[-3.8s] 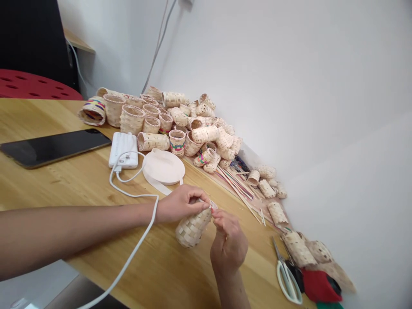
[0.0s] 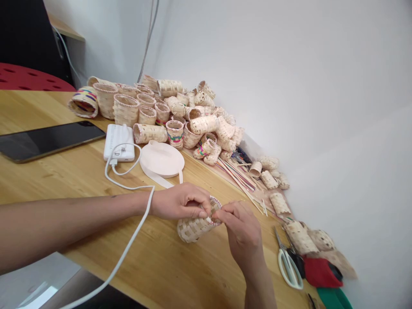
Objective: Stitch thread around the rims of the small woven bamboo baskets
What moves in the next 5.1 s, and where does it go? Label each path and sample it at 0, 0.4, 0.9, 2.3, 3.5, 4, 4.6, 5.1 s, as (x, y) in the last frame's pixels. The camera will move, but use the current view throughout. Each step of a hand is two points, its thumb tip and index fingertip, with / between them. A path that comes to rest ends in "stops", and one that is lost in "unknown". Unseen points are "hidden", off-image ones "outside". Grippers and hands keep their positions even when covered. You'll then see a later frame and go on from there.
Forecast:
small woven bamboo basket: (197, 222) (197, 221) (198, 216) (200, 218) (199, 204) (198, 205) (190, 240) (191, 243)
thin stitching thread: (213, 216) (217, 213) (221, 208) (217, 203) (208, 202) (202, 209) (218, 211) (214, 210)
left hand: (213, 217)/(207, 222) (213, 214)/(207, 219) (211, 201)/(207, 207) (208, 200)/(212, 204) (207, 193)/(213, 196) (206, 196)/(210, 194) (216, 213)/(207, 217) (211, 215)/(201, 217)
right hand: (222, 212)/(212, 218) (222, 210)/(219, 209) (226, 209)/(219, 206) (224, 209)/(227, 207) (210, 206)/(209, 206) (209, 215)/(201, 215) (224, 205)/(225, 206) (219, 203)/(218, 198)

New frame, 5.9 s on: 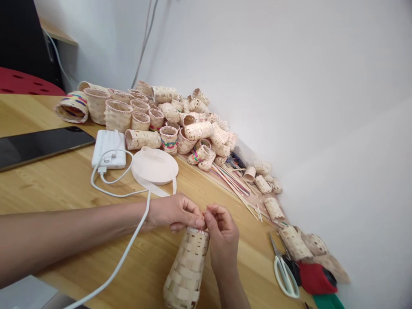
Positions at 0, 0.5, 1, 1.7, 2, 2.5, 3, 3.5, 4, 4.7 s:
small woven bamboo basket: (188, 268) (187, 261) (178, 265) (174, 262) (176, 265) (183, 260) stops
thin stitching thread: (204, 220) (205, 214) (203, 215) (203, 215) (204, 216) (204, 211) stops
left hand: (207, 223)/(198, 229) (205, 211)/(198, 216) (206, 217)/(198, 220) (206, 215)/(200, 222) (207, 217)/(200, 222) (209, 206)/(193, 221) (205, 207)/(199, 218) (202, 213)/(201, 216) (202, 214)/(199, 219) (199, 215)/(197, 219)

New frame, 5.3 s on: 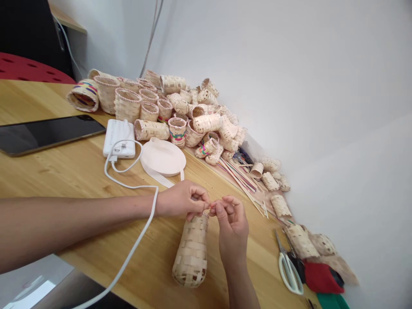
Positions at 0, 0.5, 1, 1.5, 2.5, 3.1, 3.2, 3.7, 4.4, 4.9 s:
small woven bamboo basket: (192, 249) (191, 250) (195, 249) (196, 250) (200, 250) (207, 255) (207, 255) (200, 240) (195, 239) (195, 239)
thin stitching thread: (212, 205) (213, 204) (211, 205) (211, 206) (211, 206) (216, 213) (218, 214) (227, 214) (221, 218) (220, 218)
left hand: (206, 209)/(204, 213) (206, 210)/(204, 213) (204, 211)/(205, 214) (206, 212)/(205, 216) (217, 212)/(207, 207) (216, 204)/(204, 204) (215, 210)/(203, 211) (216, 212)/(207, 216) (214, 218)/(206, 221) (216, 219)/(206, 223)
right hand: (219, 203)/(223, 200) (215, 203)/(215, 199) (215, 203)/(214, 203) (216, 204)/(215, 204) (211, 206)/(210, 206) (220, 202)/(220, 202) (224, 201)/(223, 200) (234, 207)/(232, 200) (230, 216)/(221, 218) (229, 216)/(219, 219)

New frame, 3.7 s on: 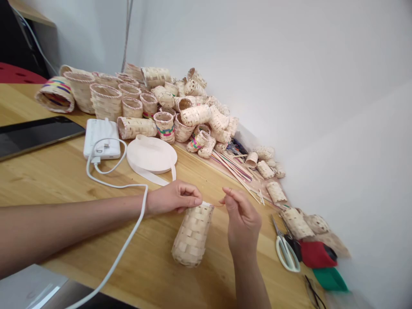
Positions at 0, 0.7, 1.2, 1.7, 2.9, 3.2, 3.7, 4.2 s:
small woven bamboo basket: (192, 233) (186, 233) (186, 233) (185, 234) (190, 221) (187, 225) stops
thin stitching thread: (219, 204) (212, 209) (211, 209) (209, 211) (212, 196) (203, 198) (207, 198) (201, 196)
left hand: (207, 203)/(199, 209) (204, 209)/(198, 214) (206, 210)/(197, 215) (205, 211)/(198, 216) (205, 194)/(198, 200) (203, 197)/(198, 203) (203, 198)/(198, 203) (201, 195)/(198, 200)
right hand: (226, 196)/(223, 190) (222, 207)/(212, 210) (220, 206)/(210, 210) (217, 207)/(208, 213) (218, 198)/(213, 195) (209, 200)/(204, 200) (213, 199)/(207, 201) (207, 198)/(201, 199)

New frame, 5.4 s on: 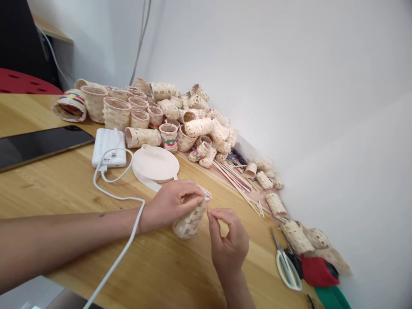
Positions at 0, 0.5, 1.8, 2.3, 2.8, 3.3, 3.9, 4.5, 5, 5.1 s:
small woven bamboo basket: (191, 215) (191, 218) (192, 224) (192, 224) (192, 225) (192, 223) (198, 223) (198, 234) stops
thin stitching thread: (207, 208) (207, 213) (212, 216) (212, 216) (211, 219) (215, 210) (221, 207) (208, 208) stops
left hand: (201, 198)/(206, 200) (202, 200)/(204, 201) (208, 217)/(205, 223) (207, 217)/(205, 223) (210, 218)/(205, 225) (208, 213)/(206, 219) (206, 205)/(208, 209) (203, 207)/(199, 213) stops
right hand: (213, 216)/(210, 216) (211, 223)/(209, 222) (226, 217)/(213, 214) (225, 217)/(213, 216) (225, 218)/(211, 219) (221, 213)/(213, 210) (226, 211)/(221, 203) (214, 212)/(206, 210) (220, 212)/(215, 210) (221, 211)/(218, 209)

